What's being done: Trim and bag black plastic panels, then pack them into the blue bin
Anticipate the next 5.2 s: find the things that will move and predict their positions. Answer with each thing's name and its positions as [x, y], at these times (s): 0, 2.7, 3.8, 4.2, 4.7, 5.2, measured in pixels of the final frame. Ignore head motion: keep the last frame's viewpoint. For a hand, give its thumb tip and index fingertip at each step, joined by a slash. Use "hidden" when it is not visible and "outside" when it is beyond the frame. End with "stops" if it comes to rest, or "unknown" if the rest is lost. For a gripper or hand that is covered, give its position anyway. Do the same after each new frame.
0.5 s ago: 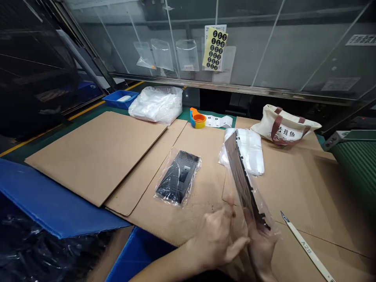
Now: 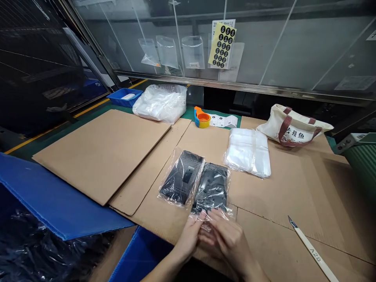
black plastic panel in clear bag: [211, 190] [204, 184] stops
bare black plastic panel: hidden outside [229, 223] [227, 225] stops
craft knife with cream handle: [313, 252] [313, 252] [287, 216] [266, 202] [265, 203] [264, 211]
right hand: [216, 225]/[204, 217] outside [286, 217]/[269, 202] [264, 203]/[267, 217] [262, 206]/[266, 215] [262, 212]/[270, 226]

